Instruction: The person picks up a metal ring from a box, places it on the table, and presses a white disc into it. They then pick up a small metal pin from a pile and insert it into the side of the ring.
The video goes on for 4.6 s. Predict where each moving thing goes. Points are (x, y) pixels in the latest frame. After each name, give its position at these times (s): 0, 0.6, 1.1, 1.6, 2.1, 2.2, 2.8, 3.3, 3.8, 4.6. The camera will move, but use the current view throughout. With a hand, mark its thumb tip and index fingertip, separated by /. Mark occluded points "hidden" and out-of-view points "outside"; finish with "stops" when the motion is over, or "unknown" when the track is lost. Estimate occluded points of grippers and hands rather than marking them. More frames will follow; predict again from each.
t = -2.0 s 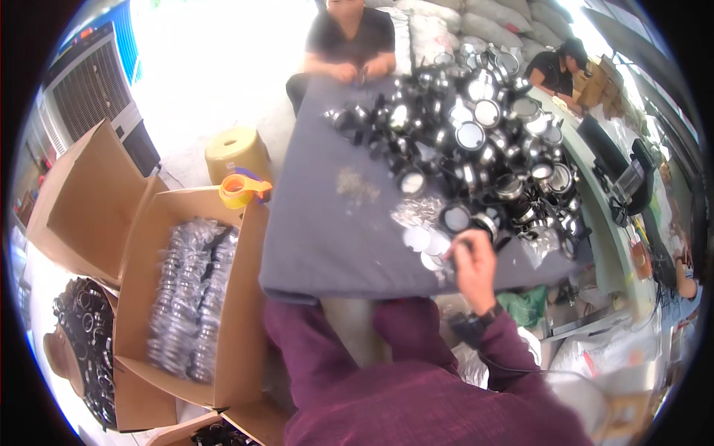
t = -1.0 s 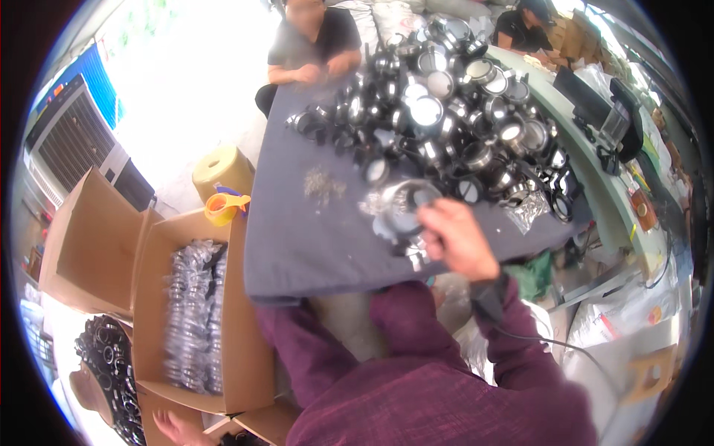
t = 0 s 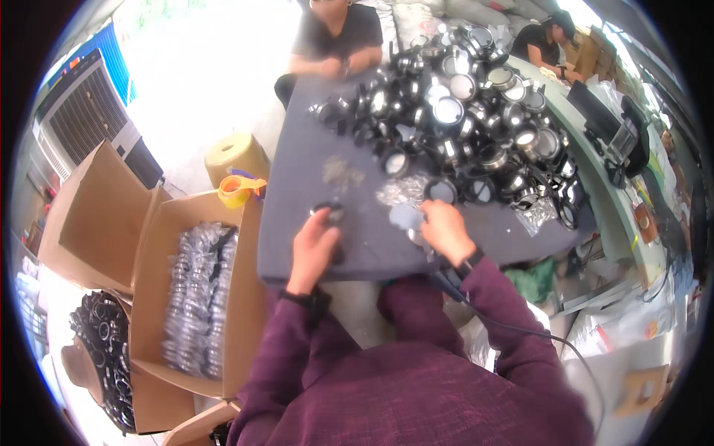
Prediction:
white shiny disc with tab: (404, 216) (404, 216) (404, 216) (396, 219) (369, 215) (364, 214) (330, 209) (329, 208) (330, 211) (331, 214)
right hand: (426, 223)/(425, 214) (403, 206)/(412, 202) (402, 193)/(406, 187) (394, 211)/(396, 210) (340, 206)/(338, 202) (341, 214)/(337, 209) (347, 217)/(341, 212) (345, 218)/(341, 212) (346, 222)/(340, 216) (352, 205)/(349, 207)

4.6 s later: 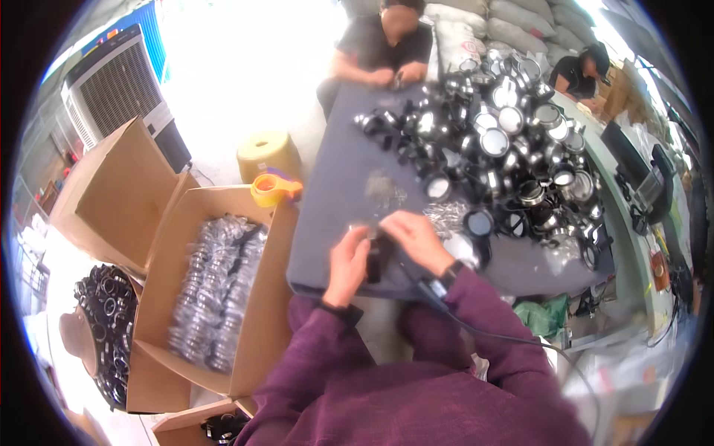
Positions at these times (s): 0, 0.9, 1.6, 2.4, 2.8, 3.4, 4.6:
small metal pin: hidden hidden hidden hidden (428, 235) (402, 234) (372, 233)
right hand: (390, 224)/(387, 226) (389, 231)/(391, 229) (374, 245)/(372, 240) (434, 250)/(433, 250) (435, 240)/(434, 239) (405, 240)/(404, 235) (376, 235)/(376, 226)

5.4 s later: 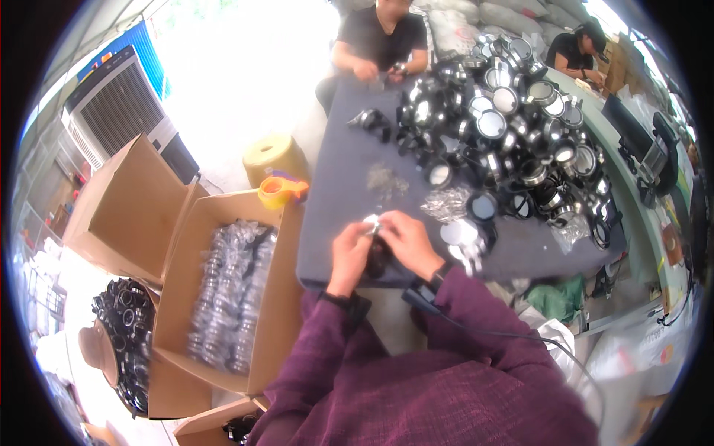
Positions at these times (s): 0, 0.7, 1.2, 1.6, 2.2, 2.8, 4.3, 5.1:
metal ring with black handle: (375, 227) (376, 238) (381, 230) (383, 229) (377, 234) (376, 236) (441, 120) hidden
left hand: (366, 235)/(372, 227) (371, 237)/(376, 230) (371, 237)/(367, 227) (366, 232)/(366, 231) (371, 238)/(371, 240) (372, 241)/(364, 241) (374, 242)/(374, 236) (236, 443)/(232, 438)
right hand: (382, 231)/(380, 220) (385, 240)/(387, 232) (401, 234)/(400, 218) (411, 237)/(407, 227) (385, 241)/(387, 230) (378, 234)/(374, 228) (447, 120)/(453, 122) (434, 287)/(429, 284)

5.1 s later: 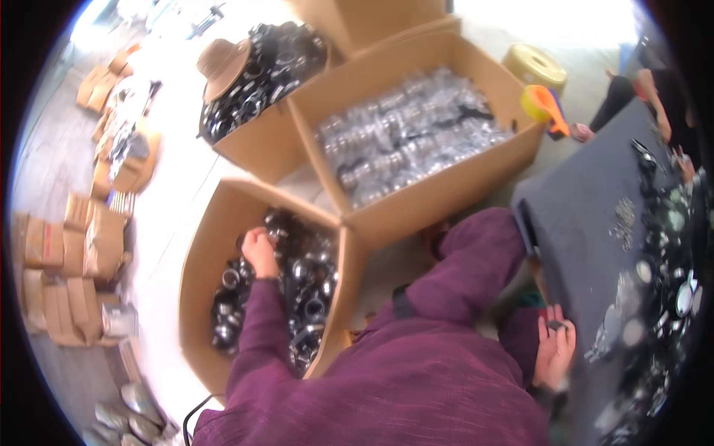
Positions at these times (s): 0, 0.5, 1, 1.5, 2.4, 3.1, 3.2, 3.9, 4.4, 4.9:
metal ring with black handle: hidden (304, 266) (315, 269) (280, 196) (599, 258) (597, 250) stops
white shiny disc with tab: hidden hidden hidden hidden (611, 324) (609, 318) (608, 316) (607, 298) (607, 272) (605, 246)
left hand: (265, 235)/(266, 228) (313, 274)/(304, 266) (331, 277)/(333, 272) (270, 185)/(274, 176) (588, 276)/(604, 249) (583, 269)/(597, 243) (582, 269)/(597, 243) (583, 269)/(598, 239) (580, 272)/(597, 229) (581, 275)/(597, 243)
right hand: (558, 327)/(559, 320) (598, 340)/(592, 327) (587, 348)/(589, 343) (565, 335)/(562, 336) (575, 285)/(572, 281) (594, 341)/(599, 343) (593, 337)/(597, 341) (606, 310)/(608, 311) (603, 267)/(611, 263) (595, 271)/(601, 268)

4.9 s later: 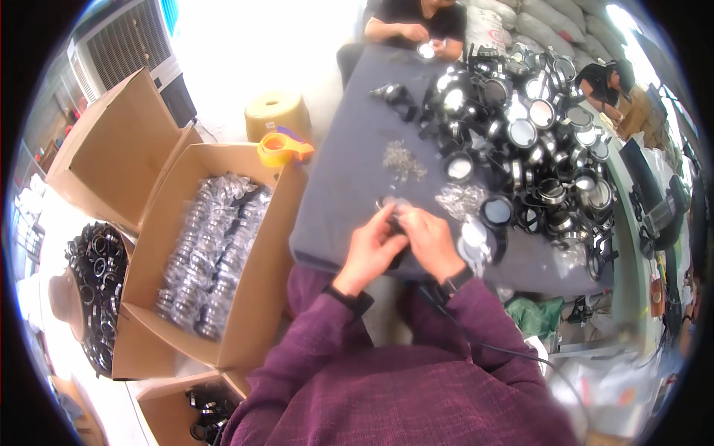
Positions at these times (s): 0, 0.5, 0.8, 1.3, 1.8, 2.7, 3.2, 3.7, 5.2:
left hand: (401, 240)/(392, 205) (401, 239)/(395, 209) (395, 227)/(387, 201) (383, 216)/(385, 206) (382, 216)/(384, 207) (382, 217)/(384, 209) (393, 212)/(391, 201) stops
right hand: (406, 227)/(407, 220) (404, 228)/(404, 222) (397, 221)/(397, 214) (395, 179)/(398, 175) (401, 174)/(401, 172) (396, 179)/(395, 178) (421, 171)/(415, 171) (424, 189)/(416, 182) (428, 179)/(430, 180)

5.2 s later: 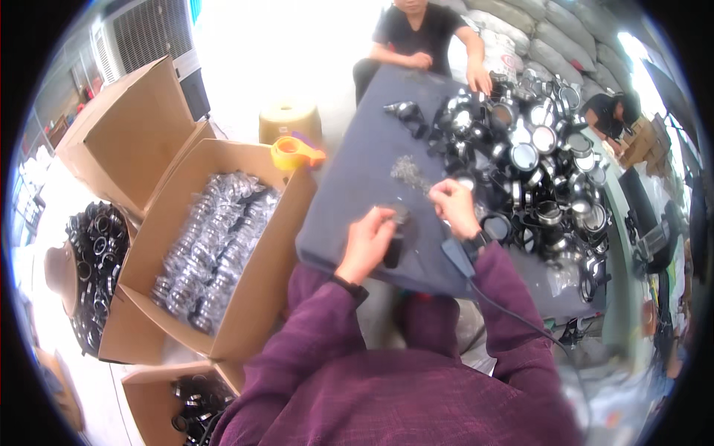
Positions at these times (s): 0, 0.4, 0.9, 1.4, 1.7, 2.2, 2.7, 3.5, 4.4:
small metal spring: (428, 194) (398, 221) hidden hidden hidden hidden hidden hidden hidden
small metal pin: hidden hidden hidden hidden hidden hidden (451, 229) (397, 222) (394, 222)
right hand: (430, 193)/(432, 194) (402, 225)/(405, 221) (408, 222)/(409, 222) (407, 223)/(407, 219) (435, 226)/(438, 224) (462, 235)/(461, 234) (460, 241)/(460, 235) (401, 221)/(400, 222) (397, 222)/(397, 223)

